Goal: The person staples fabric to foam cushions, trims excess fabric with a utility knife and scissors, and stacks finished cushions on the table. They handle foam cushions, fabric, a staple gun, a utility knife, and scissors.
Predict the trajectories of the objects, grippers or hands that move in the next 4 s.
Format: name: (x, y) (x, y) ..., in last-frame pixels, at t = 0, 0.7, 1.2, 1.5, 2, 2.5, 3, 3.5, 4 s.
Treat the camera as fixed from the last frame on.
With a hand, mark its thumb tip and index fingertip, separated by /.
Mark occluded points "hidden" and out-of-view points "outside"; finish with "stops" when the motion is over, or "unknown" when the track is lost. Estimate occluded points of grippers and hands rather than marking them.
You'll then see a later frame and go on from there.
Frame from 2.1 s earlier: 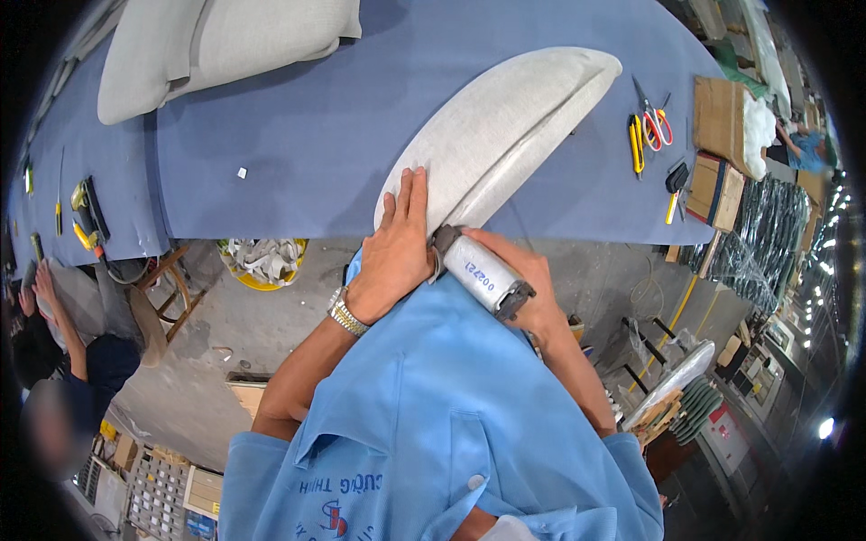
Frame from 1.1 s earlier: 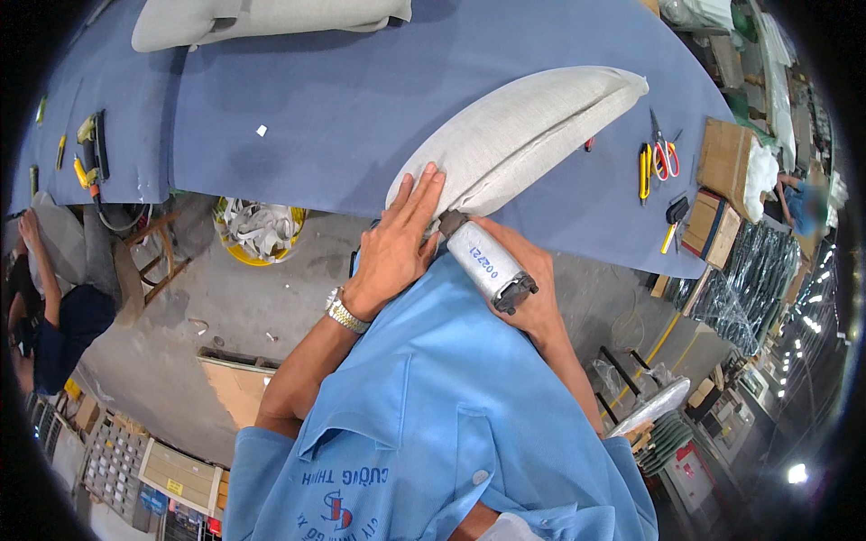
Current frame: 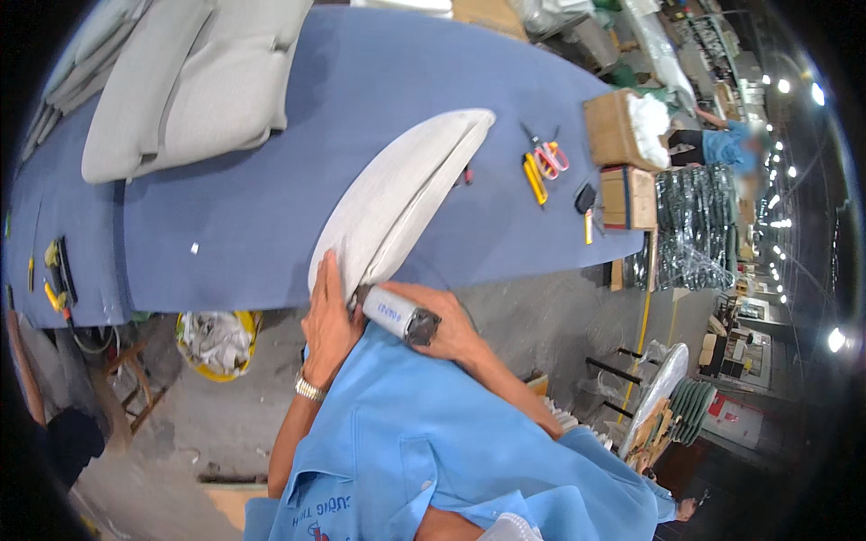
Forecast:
grey fabric-covered cushion: (392, 196) (408, 219) (404, 181) (452, 189) (407, 209) (417, 200) (412, 199) (417, 174) (421, 149)
silver pneumatic staple gun: (396, 314) (503, 218) stops
yellow utility knife: (534, 180) (534, 180) (534, 180) (534, 180) (534, 180) (534, 180) (534, 180) (518, 174) (530, 100)
left hand: (357, 308)/(328, 254) (387, 320)/(352, 278) (397, 311)/(360, 280) (392, 329)/(265, 397) (343, 300)/(327, 295) (425, 208)/(391, 188) (410, 182)/(365, 174) (388, 124)/(372, 90) (405, 87)/(389, 80)
right hand: (402, 331)/(388, 283) (476, 198)/(476, 190) (451, 169)/(441, 147) (423, 259)/(368, 196) (417, 166)/(418, 135) (436, 181)/(442, 142) (509, 201)/(509, 192) (511, 189)/(520, 179) (507, 98)/(490, 90)

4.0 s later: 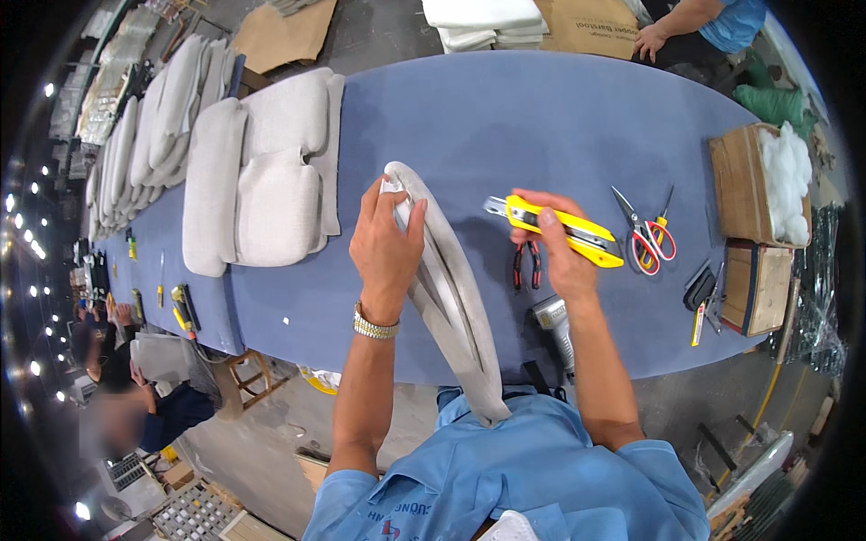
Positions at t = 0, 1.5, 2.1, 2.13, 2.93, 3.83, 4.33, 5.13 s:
yellow utility knife: (562, 227) (451, 221) (465, 259) (468, 259) (520, 332) (496, 276) (513, 299) (492, 273)
narrow grey fabric strip: hidden hidden hidden hidden (367, 202) (388, 212) (408, 232) (382, 235)
left hand: (421, 204)/(402, 198) (401, 196)/(396, 211) (392, 204)/(391, 218) (392, 204)/(391, 218) (380, 210)/(380, 225) (375, 200)/(378, 217) (404, 246)/(403, 219) (402, 242)/(407, 242)
right hand: (543, 211)/(527, 193) (424, 208)/(419, 196) (443, 245)/(435, 233) (446, 248)/(438, 235) (486, 312)/(481, 301) (457, 267)/(452, 255) (470, 287)/(466, 270) (453, 262)/(448, 245)

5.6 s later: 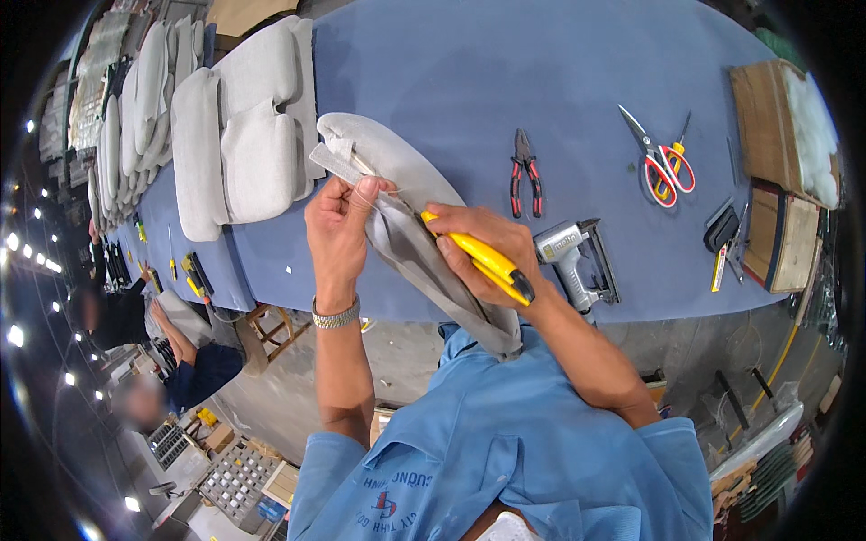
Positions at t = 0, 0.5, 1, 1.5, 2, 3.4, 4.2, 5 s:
grey fabric-covered cushion: (417, 233) (424, 235) (429, 231) (422, 232) (422, 233) (419, 201) (439, 220) (446, 226)
yellow utility knife: (482, 258) (480, 254) (517, 309) (494, 269) (467, 258) (529, 330) (553, 357) (579, 369)
narrow grey fabric strip: (349, 170) (376, 175) (381, 177) (375, 192) (377, 188) (443, 213) (428, 225) (483, 263)
left hand: (369, 179)/(378, 181) (374, 146)/(385, 169) (379, 145)/(387, 168) (363, 164)/(376, 184) (372, 162)/(384, 182) (459, 227)/(428, 256) (448, 228)/(446, 256) (493, 342)/(498, 324)
right hand: (445, 239)/(437, 224) (442, 231)/(438, 213) (485, 285)/(479, 271) (456, 237)/(446, 220) (437, 228)/(431, 214) (489, 284)/(485, 266) (514, 317)/(514, 310) (540, 333)/(538, 320)

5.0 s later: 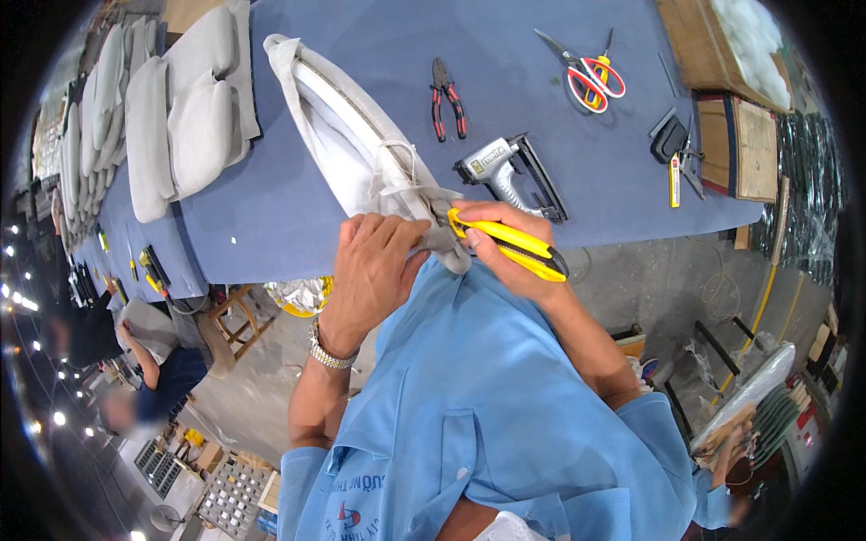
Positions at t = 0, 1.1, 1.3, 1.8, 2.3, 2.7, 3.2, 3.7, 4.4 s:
grey fabric-covered cushion: (365, 149) (356, 146) (355, 145) (361, 145) (361, 148) (356, 152) (338, 179) (329, 186) (329, 186)
yellow utility knife: (510, 243) (500, 260) (495, 255) (500, 270) (508, 287) (497, 296) (579, 129) (548, 144) (548, 144)
narrow grey fabric strip: (399, 169) (393, 157) (398, 168) (413, 166) (412, 169) (396, 169) (334, 224) (301, 292) hidden
left hand: (423, 257)/(423, 232) (397, 162)/(405, 195) (389, 151)/(402, 196) (397, 147)/(407, 194) (396, 152)/(403, 199) (385, 155)/(381, 200) (311, 210)/(333, 233) (282, 295)/(304, 295) (283, 305)/(290, 304)
right hand: (470, 233)/(464, 218) (458, 244)/(454, 226) (456, 236)/(450, 219) (464, 250)/(461, 238) (470, 269)/(469, 260) (467, 276)/(462, 264) (579, 148)/(597, 127) (440, 190)/(442, 168) (425, 242)/(431, 218)

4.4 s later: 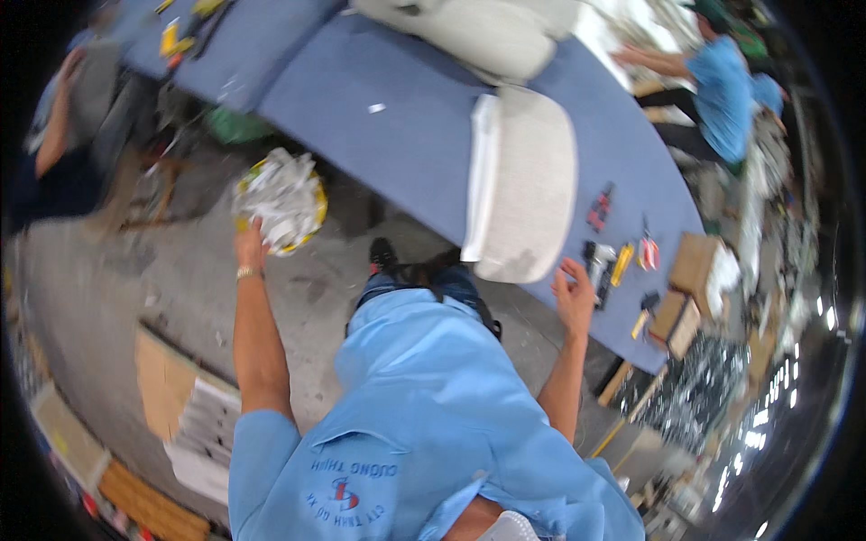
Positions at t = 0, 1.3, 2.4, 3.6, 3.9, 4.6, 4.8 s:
yellow utility knife: (621, 265) (621, 265) (621, 265) (624, 257) (619, 252) (640, 279) (640, 279)
red and black pliers: (601, 207) (601, 207) (601, 207) (604, 197) (624, 211) (640, 242) (640, 242)
left hand: (260, 219)/(257, 224) (331, 136)/(325, 137) (445, 179)/(423, 167) (584, 201)/(589, 162) (609, 212)/(618, 178) (499, 202)/(492, 177) (458, 227)/(436, 213)
right hand: (558, 270)/(564, 258) outside (713, 355)/(710, 349) (607, 244)/(615, 242) (597, 251)/(609, 248) (561, 278)/(575, 273) (588, 269)/(598, 263)

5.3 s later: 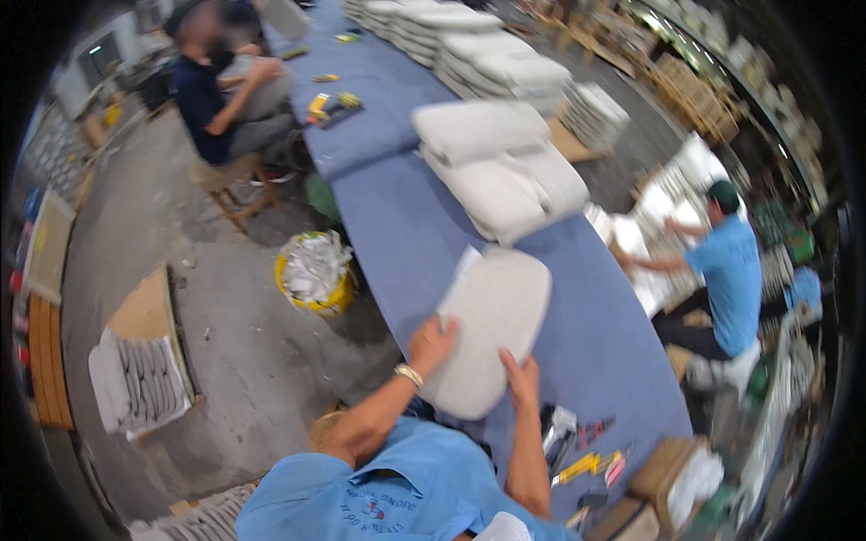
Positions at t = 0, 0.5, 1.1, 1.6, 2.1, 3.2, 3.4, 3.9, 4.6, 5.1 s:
grey fabric-covered cushion: (487, 329) (518, 341) (530, 351) (534, 289) (530, 324) (501, 317) (501, 321) (507, 363) (506, 357) (472, 343)
left hand: (452, 322)/(437, 321) (510, 331)/(514, 318) (530, 346)/(532, 325) (516, 305)/(499, 237) (451, 341)/(445, 307) (554, 334)/(544, 308) (580, 330)/(575, 305) (430, 374)/(431, 347) (380, 320)/(404, 324) (414, 348)/(418, 343)
right hand: (497, 350)/(506, 348) (511, 360)/(535, 347) (550, 299)/(581, 291) (555, 332)/(564, 269) (480, 326)/(491, 314) (588, 316)/(568, 310) (594, 316)/(574, 311) (593, 382)/(579, 365) (609, 405)/(597, 382) (503, 379)/(507, 374)

